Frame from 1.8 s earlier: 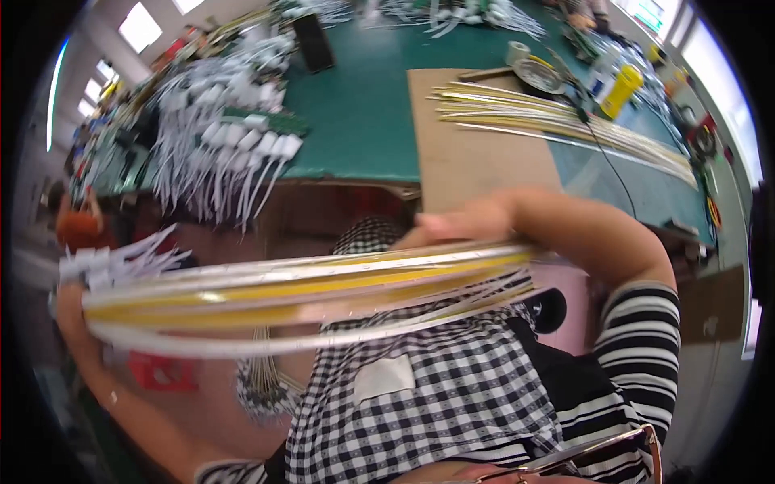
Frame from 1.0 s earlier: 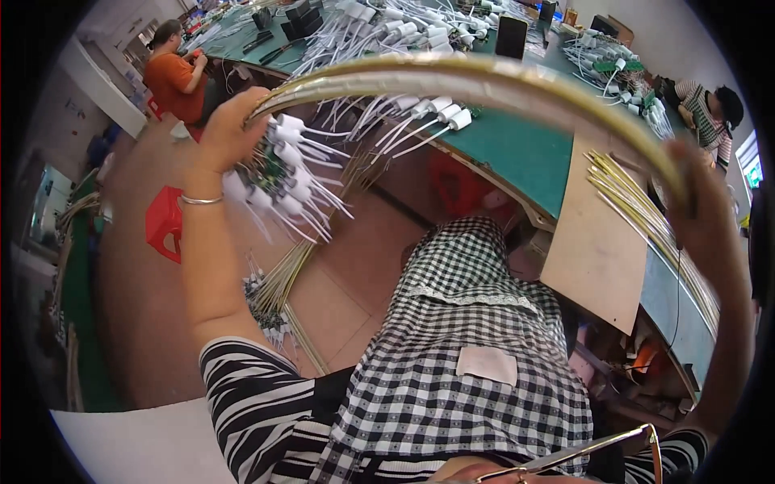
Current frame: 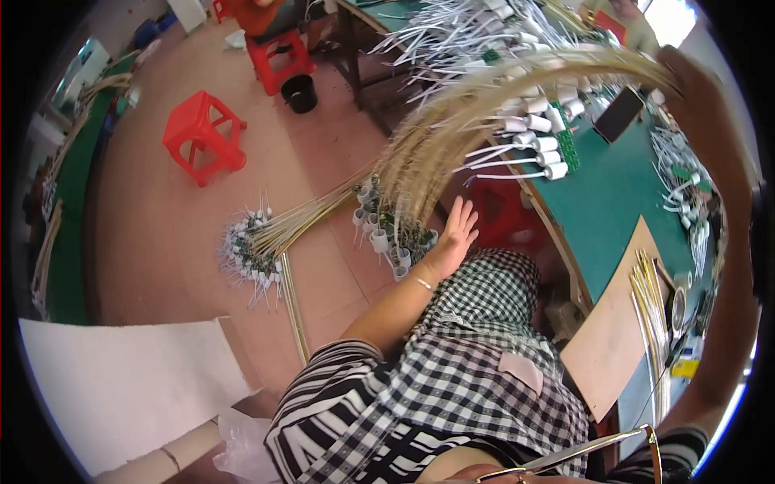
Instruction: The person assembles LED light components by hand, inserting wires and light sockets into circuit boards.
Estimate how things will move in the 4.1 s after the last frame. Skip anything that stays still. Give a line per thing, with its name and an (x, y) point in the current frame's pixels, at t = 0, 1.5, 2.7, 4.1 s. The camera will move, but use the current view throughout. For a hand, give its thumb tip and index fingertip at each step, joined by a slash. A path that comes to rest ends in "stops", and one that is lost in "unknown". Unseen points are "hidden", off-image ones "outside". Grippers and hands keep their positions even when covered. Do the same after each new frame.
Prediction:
bundle of yellow and white LED strips with sockets: (478, 103) (507, 153) (375, 203) (217, 92)
left hand: (448, 234)/(459, 198) (397, 154)/(401, 160) (338, 193)/(352, 180) (147, 91)/(152, 94)
right hand: (675, 92)/(668, 69) (708, 179)/(697, 140) (374, 184)/(374, 180) outside

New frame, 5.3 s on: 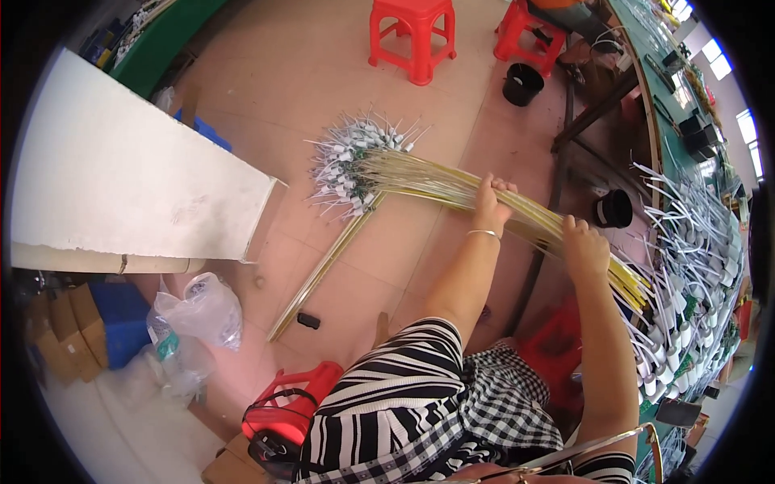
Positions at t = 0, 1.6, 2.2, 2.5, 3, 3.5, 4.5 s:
green circuit board panel with white sockets: hidden hidden (638, 359) (638, 359) (638, 359) (643, 353) (620, 387)
left hand: (489, 171)/(494, 182) (488, 290)/(488, 287) (482, 251)/(482, 245) (536, 318)/(540, 315) (565, 436)/(572, 437) (618, 392)/(624, 390) (595, 403)/(614, 397)
right hand: (575, 235)/(576, 229) (653, 322)/(673, 284) (568, 447)/(583, 425) outside outside outside (625, 407)/(634, 394)

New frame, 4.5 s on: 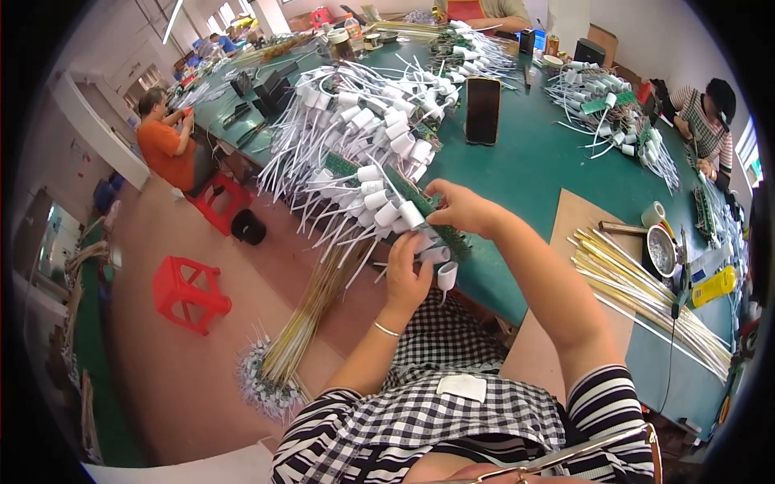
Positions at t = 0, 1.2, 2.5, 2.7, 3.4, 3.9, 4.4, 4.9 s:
green circuit board panel with white sockets: (426, 213) (560, 313) (552, 351) (566, 352) (557, 349) (562, 346) (567, 347) (584, 347)
left hand: (429, 259)/(419, 234) (500, 326)/(503, 320) (568, 325)/(560, 304) (573, 327)/(565, 307) (564, 322)/(559, 307) (563, 321)/(554, 306) (565, 319)/(555, 305) (570, 324)/(566, 310)
right hand: (431, 216)/(426, 197) (563, 318)/(569, 307) (575, 308)/(577, 304) (598, 311)/(597, 316) (570, 334)/(572, 328) (618, 330)/(621, 322) (583, 333)/(585, 331) (590, 311)/(594, 294)

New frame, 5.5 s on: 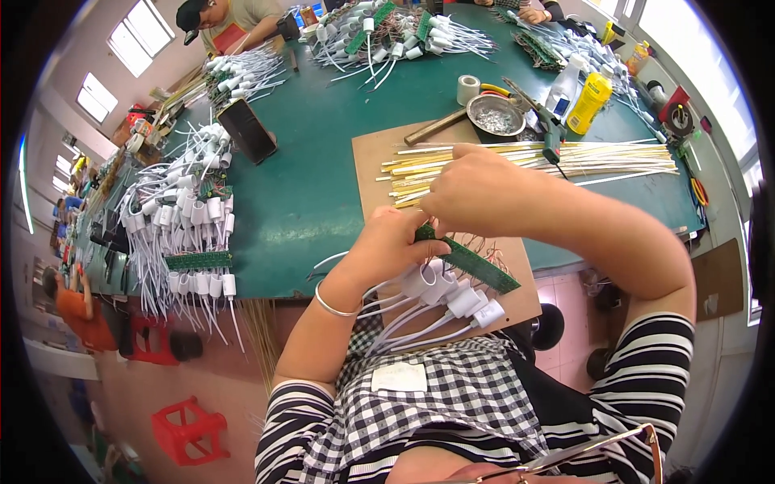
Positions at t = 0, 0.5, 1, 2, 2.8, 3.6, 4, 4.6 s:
green circuit board panel with white sockets: (467, 259) (402, 249) (390, 253) (428, 290) (428, 292) (421, 291) (423, 293) (415, 303)
left hand: (443, 250)/(431, 237) (372, 238)/(365, 235) (367, 223)/(358, 222) (413, 258)/(406, 251) (412, 261)/(404, 255) (400, 263)/(394, 255) (402, 261)/(394, 256) (382, 283)/(379, 269)
right hand: (450, 226)/(438, 208) (529, 96)/(538, 115) (408, 257)/(393, 229) (455, 310)/(462, 305) (463, 245)/(465, 256) (451, 331)/(441, 300) (463, 335)/(466, 332) (488, 345)/(480, 319)

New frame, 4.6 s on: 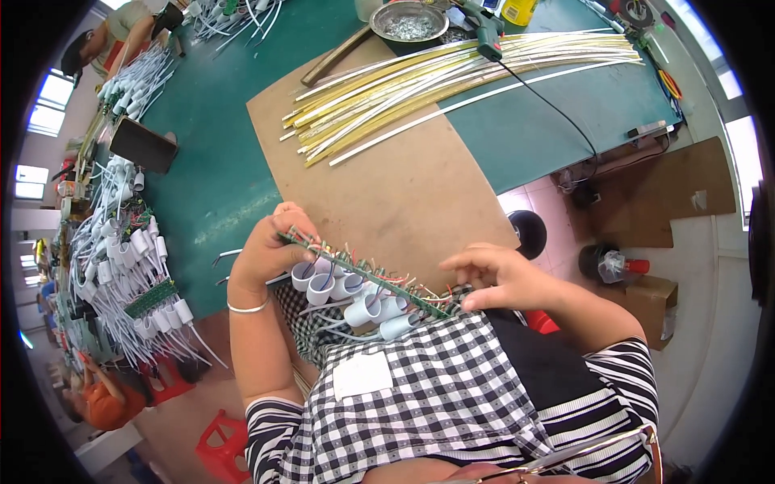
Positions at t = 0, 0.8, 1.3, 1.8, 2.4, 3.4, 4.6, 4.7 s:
green circuit board panel with white sockets: (363, 273) (350, 298) (337, 255) (322, 218) (282, 225) (326, 243) (254, 189) (254, 189)
short green circuit board section with white sockets: hidden hidden hidden hidden (382, 205) (332, 186) (386, 213) (386, 213)
pair of narrow circuit boards with white sockets: hidden hidden hidden hidden hidden hidden (315, 173) (298, 168)
left hand: (319, 260)/(312, 243) (301, 298)/(290, 293) (289, 253)/(279, 249) (291, 218)/(291, 202) (271, 228)/(274, 209) (311, 221)/(320, 209) (289, 149)/(279, 114) (304, 154)/(320, 123)
right hand: (463, 303)/(447, 271) (423, 281)/(427, 277) (408, 256)/(390, 229) (374, 216)/(365, 203) (393, 190)/(386, 103) (340, 183)/(344, 176) (334, 165)/(322, 160) (318, 165)/(306, 158)

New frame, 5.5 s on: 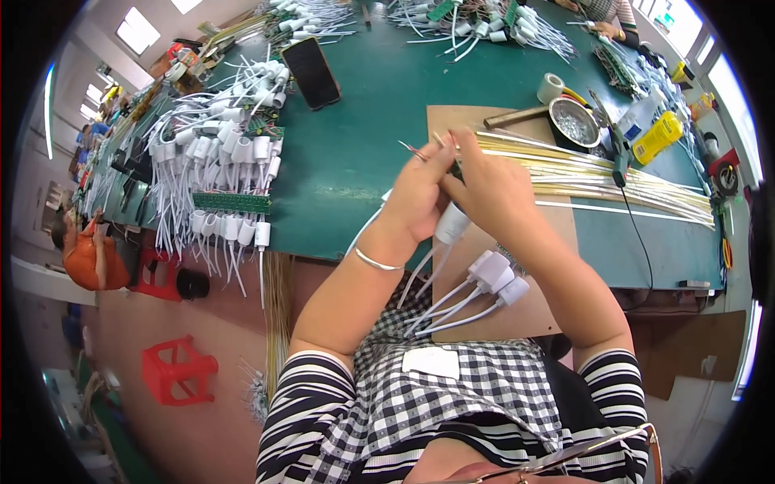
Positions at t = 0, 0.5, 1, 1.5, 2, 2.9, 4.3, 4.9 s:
green circuit board panel with white sockets: (439, 179) (439, 179) (439, 179) (432, 172) (441, 184) (435, 174) (403, 113) (403, 113)
short green circuit board section with white sockets: (509, 259) (509, 259) (509, 259) (509, 259) (509, 259) (509, 259) (515, 231) (482, 212)
pair of narrow circuit boards with white sockets: (446, 172) (379, 10) (420, 87) stops
left hand: (451, 143)/(467, 144) (408, 34)/(418, 17) (419, 133)/(418, 127) (434, 165)/(443, 157) (441, 171)/(451, 165) (435, 156)/(451, 158) (505, 235)/(508, 221) (483, 206)/(483, 205)
right hand: (447, 178)/(460, 131) (511, 208)/(513, 166) (468, 209)/(478, 189) (449, 180)/(439, 180) (446, 182)/(440, 178) (429, 177)/(428, 172) (521, 257)/(528, 237) (485, 216)/(479, 208)

